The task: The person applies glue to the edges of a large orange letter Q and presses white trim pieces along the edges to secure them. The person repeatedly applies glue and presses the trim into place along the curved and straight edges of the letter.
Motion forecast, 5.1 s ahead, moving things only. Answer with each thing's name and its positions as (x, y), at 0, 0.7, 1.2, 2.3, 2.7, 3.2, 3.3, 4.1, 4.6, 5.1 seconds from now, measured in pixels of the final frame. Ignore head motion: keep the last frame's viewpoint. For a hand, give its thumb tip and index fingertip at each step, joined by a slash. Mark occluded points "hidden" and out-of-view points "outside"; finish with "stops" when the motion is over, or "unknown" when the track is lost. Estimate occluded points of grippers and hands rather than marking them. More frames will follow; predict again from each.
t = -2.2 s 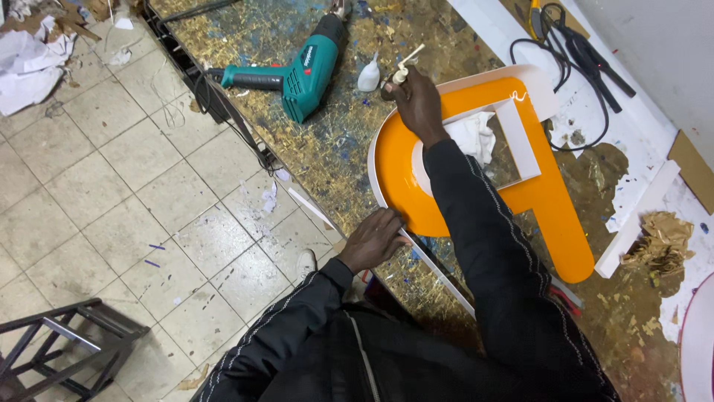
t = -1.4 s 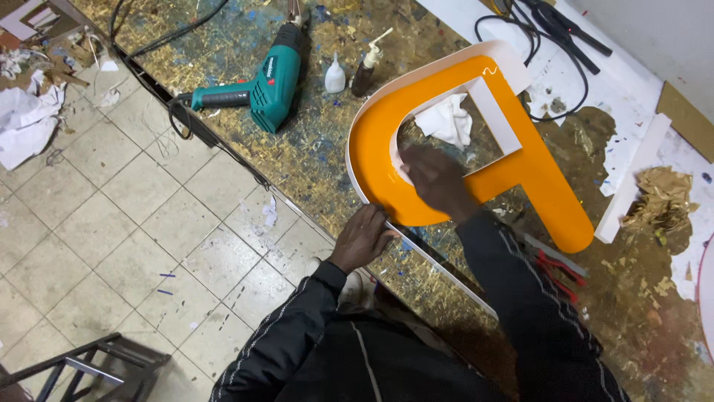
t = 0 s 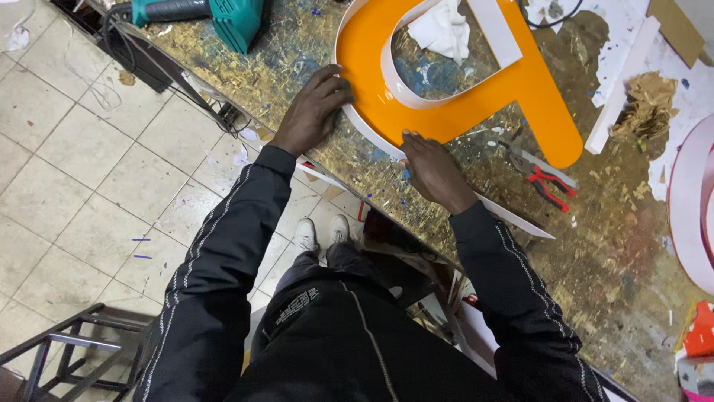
left hand: (334, 106)/(350, 99) (336, 102)/(351, 99) (335, 103)/(353, 106) (370, 136)/(352, 101) (342, 125)/(353, 102) (337, 102)/(352, 88) (331, 99)/(346, 84) (319, 96)/(326, 82) (308, 75)/(316, 64) outside
right hand: (402, 164)/(399, 144) (403, 158)/(401, 133) (402, 156)/(392, 141) (399, 152)/(394, 152) (404, 158)/(390, 147) (399, 151)/(394, 148) (399, 148)/(393, 144) (399, 152)/(398, 140) stops

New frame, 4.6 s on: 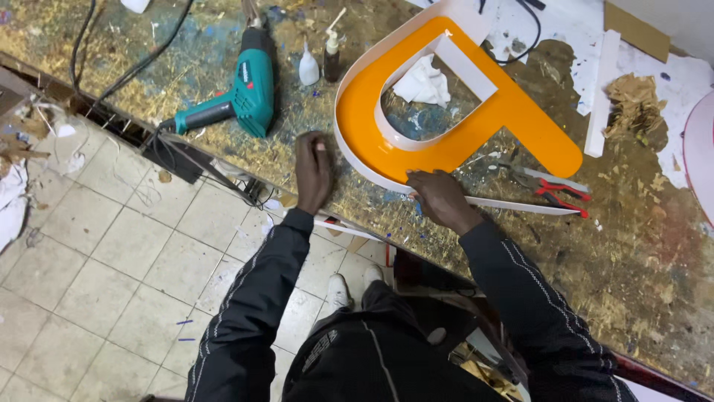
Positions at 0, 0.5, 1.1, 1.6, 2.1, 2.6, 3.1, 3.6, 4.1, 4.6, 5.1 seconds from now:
small brown spray bottle: (331, 61) (334, 48) (324, 52) (314, 56) (341, 108) (366, 120) (347, 120) (312, 96) (330, 82) (339, 65) (334, 44)
left hand: (318, 145)/(323, 135) (341, 50)/(316, 18) (332, 59)/(341, 36) (323, 53)/(320, 49) (347, 91)/(348, 123) (379, 114)/(365, 125) (357, 107)/(352, 124) (326, 102)/(315, 70) (334, 85)/(333, 62) (329, 78)/(326, 49) (305, 108)/(315, 109)

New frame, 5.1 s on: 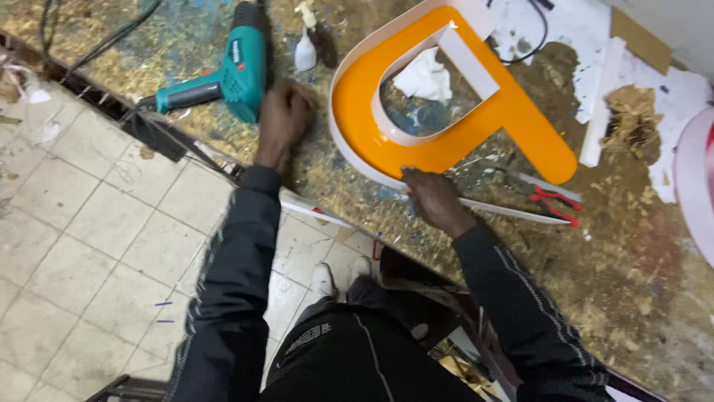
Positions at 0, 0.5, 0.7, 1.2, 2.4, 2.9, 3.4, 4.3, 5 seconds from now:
large orange letter: (467, 134) (467, 134) (467, 134) (467, 134) (449, 129) (449, 129) (445, 126) (443, 128) (432, 134)
red-handled pliers: (546, 198) (546, 198) (546, 198) (546, 198) (546, 198) (549, 205) (542, 191) (573, 130) (562, 96)
left hand: (296, 91)/(307, 92) (321, 112)/(327, 113) (347, 126)/(327, 121) (340, 125)/(317, 114) (391, 189)/(376, 170) (391, 191)/(372, 178) (393, 188)/(372, 175) (384, 188)/(370, 177) (387, 186)/(372, 176)
right hand: (404, 190)/(399, 183) (401, 182)/(400, 172) (398, 185)/(400, 175) (389, 183)/(388, 185) (424, 201)/(417, 180) (507, 203)/(513, 171) (503, 190)/(508, 179) (532, 100)/(535, 75) (423, 128)/(417, 113)

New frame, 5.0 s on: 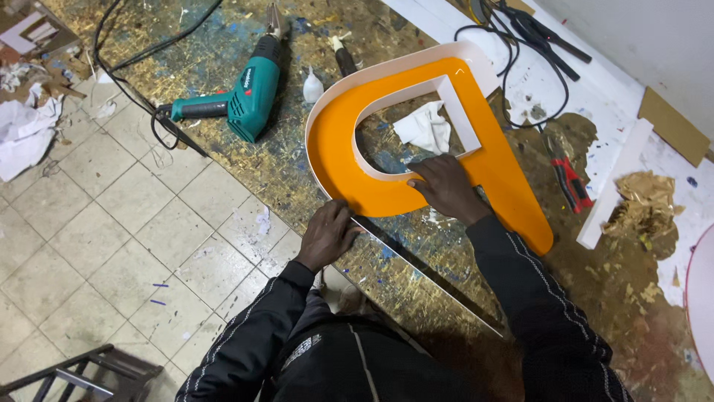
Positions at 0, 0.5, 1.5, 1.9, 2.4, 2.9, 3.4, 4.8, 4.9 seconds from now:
large orange letter: (430, 188) (443, 216) (418, 222) (425, 216) stops
long white trim strip: (356, 222) (352, 235) (339, 223) (338, 225) (343, 222) (340, 224) (340, 226) (341, 243) (342, 242)
white glue bottle with thin nozzle: (312, 87) (312, 87) (312, 87) (312, 87) (312, 87) (306, 98) (372, 163) (365, 183) (366, 183)
left hand: (364, 231)/(352, 218) (359, 246)/(353, 228) (344, 235)/(337, 216) (342, 237)/(336, 218) (344, 237)/(339, 218) (342, 232)/(337, 217) (343, 232)/(337, 218) (348, 251)/(345, 239) (348, 249)/(346, 238)
right hand: (410, 183)/(408, 167) (418, 211)/(420, 192) (405, 207)/(409, 199) (400, 190)/(398, 184) (327, 135)/(331, 113) (304, 100)/(303, 85) (363, 170)/(365, 149) (358, 191)/(365, 177) (359, 192)/(364, 178)

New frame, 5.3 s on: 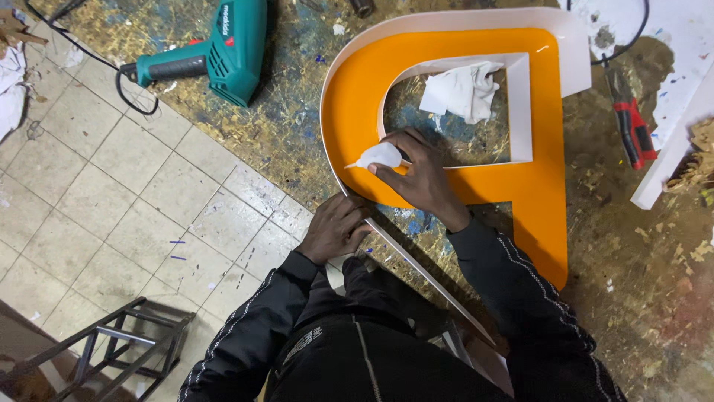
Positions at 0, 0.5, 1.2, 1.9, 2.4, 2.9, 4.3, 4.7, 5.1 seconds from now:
small brown spray bottle: (361, 6) (361, 6) (361, 6) (361, 6) (361, 6) (361, 6) outside (388, 185) (381, 185)
white glue bottle with thin nozzle: (379, 157) (368, 160) (364, 159) (364, 157) (387, 138) (393, 116) (272, 125) stops
right hand: (372, 167)/(380, 151) (358, 164)/(365, 153) (359, 163)/(362, 150) (356, 161)/(363, 148) (383, 146)/(391, 130) (385, 129)/(384, 96) outside (404, 155)/(373, 174) (390, 140)/(373, 180)

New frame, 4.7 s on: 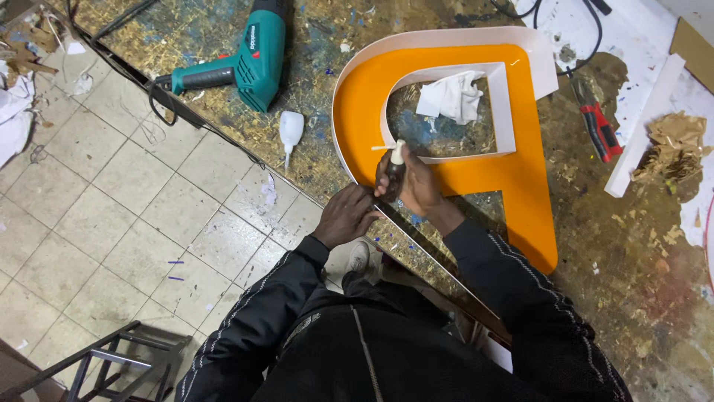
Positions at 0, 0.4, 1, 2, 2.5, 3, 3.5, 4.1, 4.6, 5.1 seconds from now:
long white trim strip: (378, 210) (379, 210) (376, 210) (384, 206) (379, 194) (380, 191) stops
small brown spray bottle: (393, 176) (385, 178) (345, 105) (304, 15) stops
left hand: (383, 215)/(374, 205) (385, 213)/(379, 203) (383, 214)/(378, 204) (381, 212)/(385, 193) (350, 118)/(338, 84) (347, 118)/(339, 87) stops
right hand: (406, 148)/(379, 167) (393, 138)/(378, 175) (334, 72)/(333, 112) (394, 222)/(384, 195) (384, 205)/(394, 178) (398, 205)/(390, 190) (397, 207)/(392, 189) (400, 202)/(388, 187) (393, 196)/(389, 189) (396, 202)/(385, 186)

